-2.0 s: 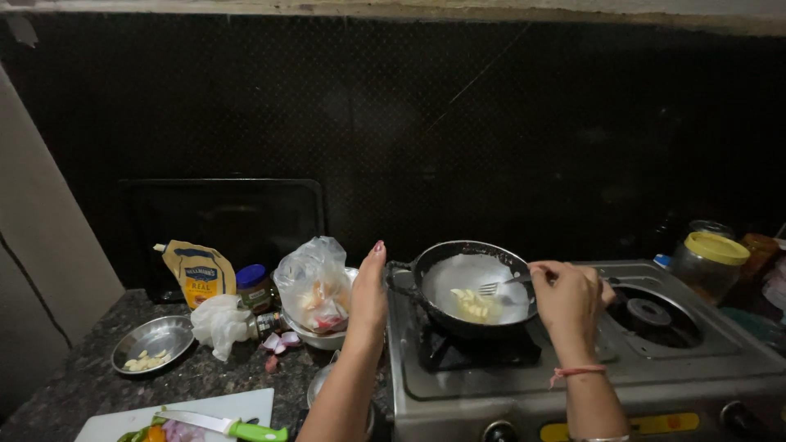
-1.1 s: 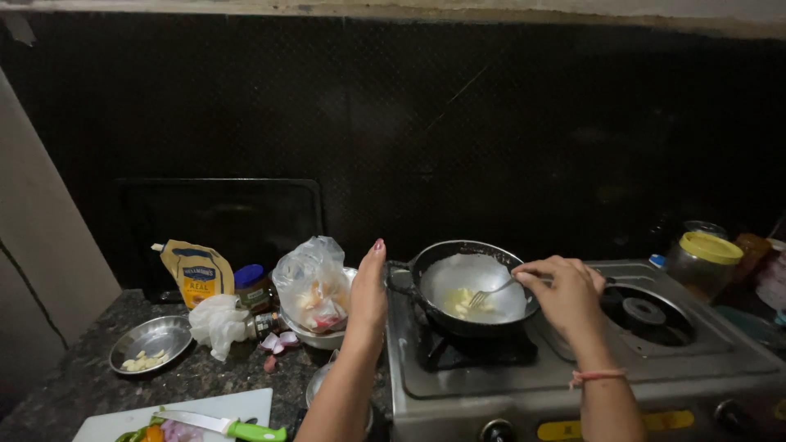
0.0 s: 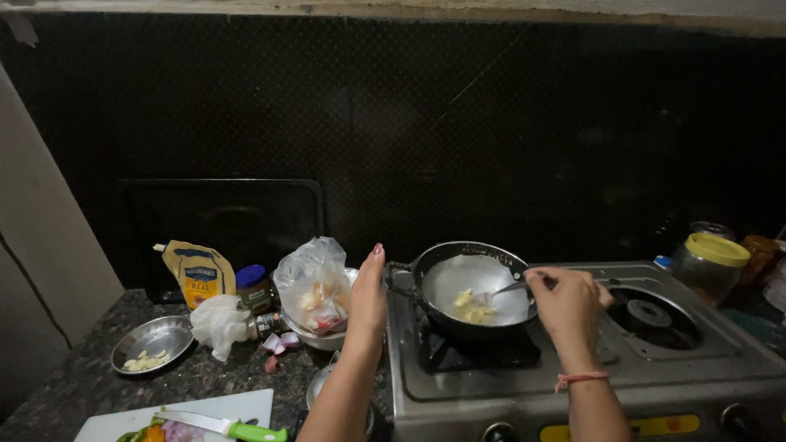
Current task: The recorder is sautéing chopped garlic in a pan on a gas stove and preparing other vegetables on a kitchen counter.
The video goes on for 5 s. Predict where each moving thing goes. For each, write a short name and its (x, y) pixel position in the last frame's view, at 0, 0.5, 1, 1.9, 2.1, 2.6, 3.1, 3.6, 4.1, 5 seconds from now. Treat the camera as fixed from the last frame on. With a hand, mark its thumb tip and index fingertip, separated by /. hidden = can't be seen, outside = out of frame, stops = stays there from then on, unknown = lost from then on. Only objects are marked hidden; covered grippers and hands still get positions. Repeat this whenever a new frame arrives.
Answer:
metal fork: (508, 287) (503, 292) (504, 290) (500, 290) (502, 299) (495, 288) (502, 293) (502, 278) (511, 303) (502, 292)
right hand: (528, 274)/(529, 279) (525, 273)/(523, 276) (526, 276)/(527, 277) (520, 278)/(522, 279) (521, 281)/(524, 284) (516, 277)/(515, 277) (524, 280)/(527, 282) (513, 278)/(515, 273) (526, 291)/(528, 290) (518, 282)/(517, 281)

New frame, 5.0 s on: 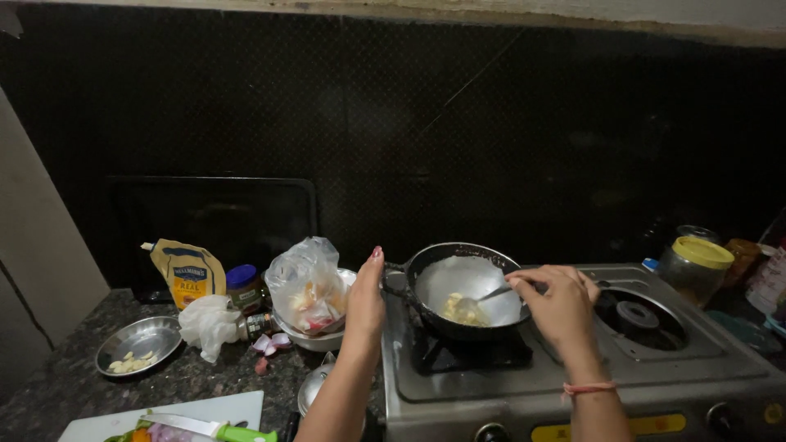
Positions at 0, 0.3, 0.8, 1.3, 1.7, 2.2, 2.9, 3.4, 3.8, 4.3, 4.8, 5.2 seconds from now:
metal fork: (496, 292) (512, 289) (507, 285) (498, 290) (487, 290) (496, 292) (492, 301) (497, 283) (499, 294) (512, 294) stops
left hand: (374, 257)/(379, 250) (373, 255)/(378, 249) (374, 256)/(378, 250) (372, 257)/(378, 250) (373, 257)/(375, 252) (375, 256)/(380, 250) (372, 257)/(377, 250) (449, 335)/(455, 357) (494, 411)/(483, 438) (502, 430)/outside (506, 426)/outside (504, 430)/outside
right hand: (511, 282)/(510, 281) (529, 275)/(528, 279) (527, 272)/(527, 277) (517, 280)/(516, 282) (507, 280)/(507, 282) (515, 279)/(515, 282) (511, 285)/(510, 284) (519, 279)/(520, 276) (523, 289)/(523, 286) (541, 287)/(540, 282) stops

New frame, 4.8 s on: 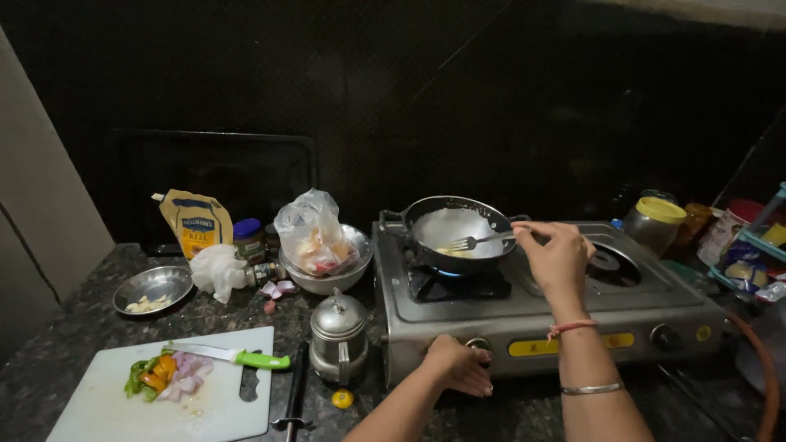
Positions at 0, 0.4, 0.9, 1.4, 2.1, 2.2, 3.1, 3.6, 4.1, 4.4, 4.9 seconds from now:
metal fork: (490, 238) (494, 239) (492, 241) (492, 241) (486, 241) (487, 240) (483, 228) (481, 222) (408, 187) (399, 186) (472, 188)
small steel plate with garlic: (154, 291) (154, 291) (154, 291) (154, 291) (154, 291) (154, 291) (136, 295) (140, 278) (182, 180) (272, 172) (378, 179)
black stove knob: (478, 352) (477, 351) (474, 351) (476, 352) (491, 362) stops
left hand: (488, 354)/(481, 375) (487, 356)/(480, 373) (482, 354)/(481, 369) (486, 353)/(483, 372) (358, 262)/(370, 265) (334, 257)/(347, 259) (156, 310)/(165, 315) (171, 294)/(177, 296) (208, 196)/(223, 195) (287, 181)/(304, 184) (377, 188)/(389, 189)

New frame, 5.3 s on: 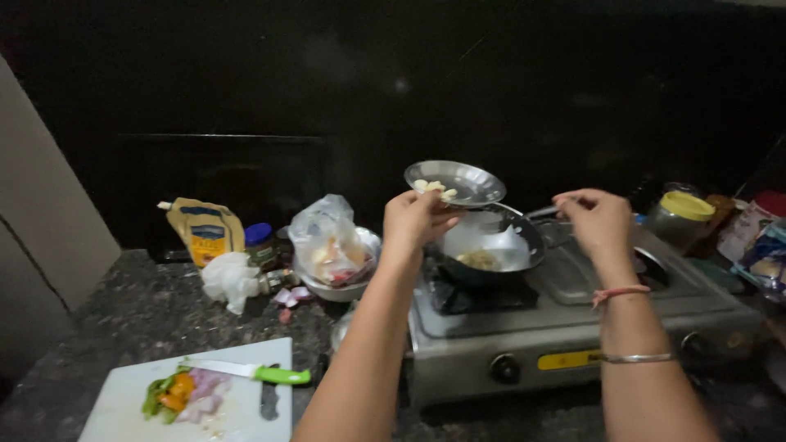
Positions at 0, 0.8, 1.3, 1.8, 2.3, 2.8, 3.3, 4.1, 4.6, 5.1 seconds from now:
metal fork: (540, 212) (512, 232) (519, 253) (512, 252) (530, 240) (520, 248) (502, 260) stops
small steel plate with garlic: (454, 184) (474, 211) (464, 228) (451, 228) (439, 230) (441, 232) (441, 231) (442, 232) (428, 236) (432, 240)
left hand: (436, 191)/(446, 193) (433, 219)/(435, 228) (423, 234)/(427, 246) (415, 236)/(419, 250) (405, 244)/(410, 255) (409, 246)/(416, 257) (411, 243)/(417, 255) (410, 247)/(417, 258) (396, 244)/(398, 253) (399, 246)/(404, 259)
right hand: (567, 196)/(563, 195) (528, 228)/(524, 224) (535, 247)/(532, 244) (545, 241)/(538, 240) (560, 233)/(552, 230) (548, 238)/(543, 237) (545, 251)/(535, 251) (542, 254)/(532, 255) stops

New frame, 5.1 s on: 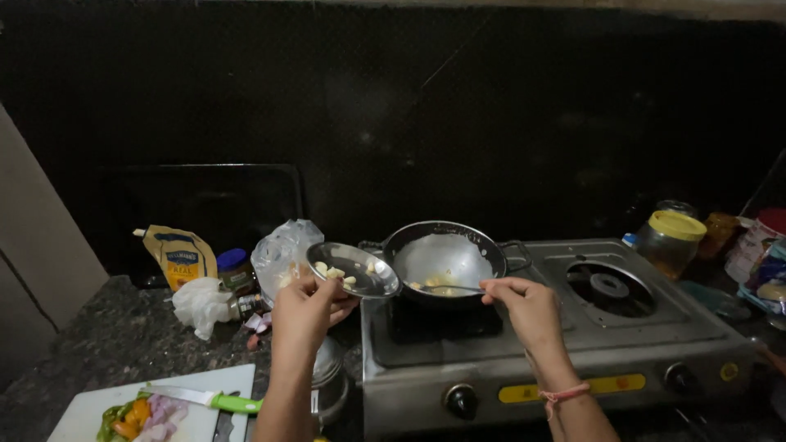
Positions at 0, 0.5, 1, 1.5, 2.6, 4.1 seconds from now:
metal fork: (454, 287) (461, 270) (415, 261) (469, 270) (450, 281) (451, 285)
small steel plate with garlic: (352, 270) (358, 272) (376, 273) (374, 271) (352, 267) (366, 300)
left hand: (335, 273)/(343, 286) (337, 277)/(347, 289) (348, 281)/(359, 285) (348, 279)/(359, 285) (335, 277)/(345, 284) (339, 310)/(349, 316)
right hand: (493, 283)/(482, 286) (497, 268)/(488, 271) (444, 273)/(441, 261) (492, 271)/(491, 265) (485, 279)/(479, 275) (489, 286)/(484, 280)

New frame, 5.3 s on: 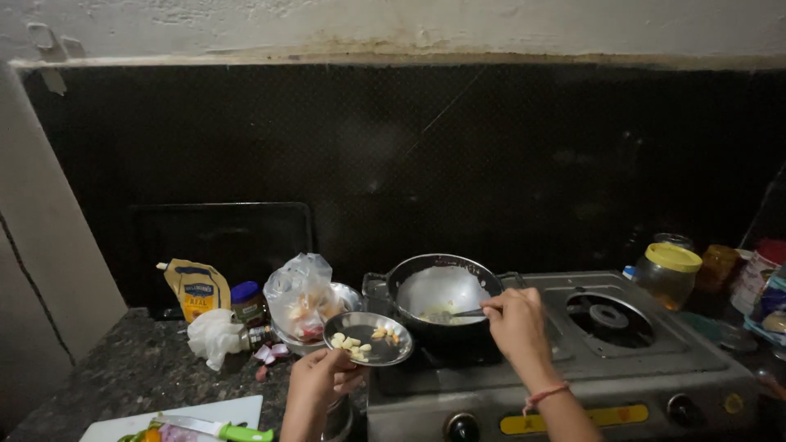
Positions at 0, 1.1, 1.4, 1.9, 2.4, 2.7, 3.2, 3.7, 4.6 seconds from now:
metal fork: (464, 314) (455, 312) (453, 315) (441, 301) (467, 314) (456, 307) (469, 296) (445, 278) (448, 283)
small steel plate with garlic: (368, 339) (370, 344) (371, 343) (372, 342) (368, 341) (371, 341) (369, 341) (357, 339) (382, 278)
left hand: (340, 351)/(351, 357) (342, 358)/(352, 361) (342, 360)/(351, 360) (342, 358)/(350, 360) (338, 357)/(350, 360) (341, 357)/(351, 359) (338, 358)/(349, 360) (325, 354)/(335, 357) (362, 290)/(368, 300)
right hand: (486, 308)/(483, 302) (483, 302)/(481, 300) (486, 308)/(481, 305) (475, 302)/(471, 298) (493, 299)/(490, 299) (492, 297)/(488, 295) (490, 283)/(486, 282) (453, 253)/(453, 248) (450, 261)/(452, 261)

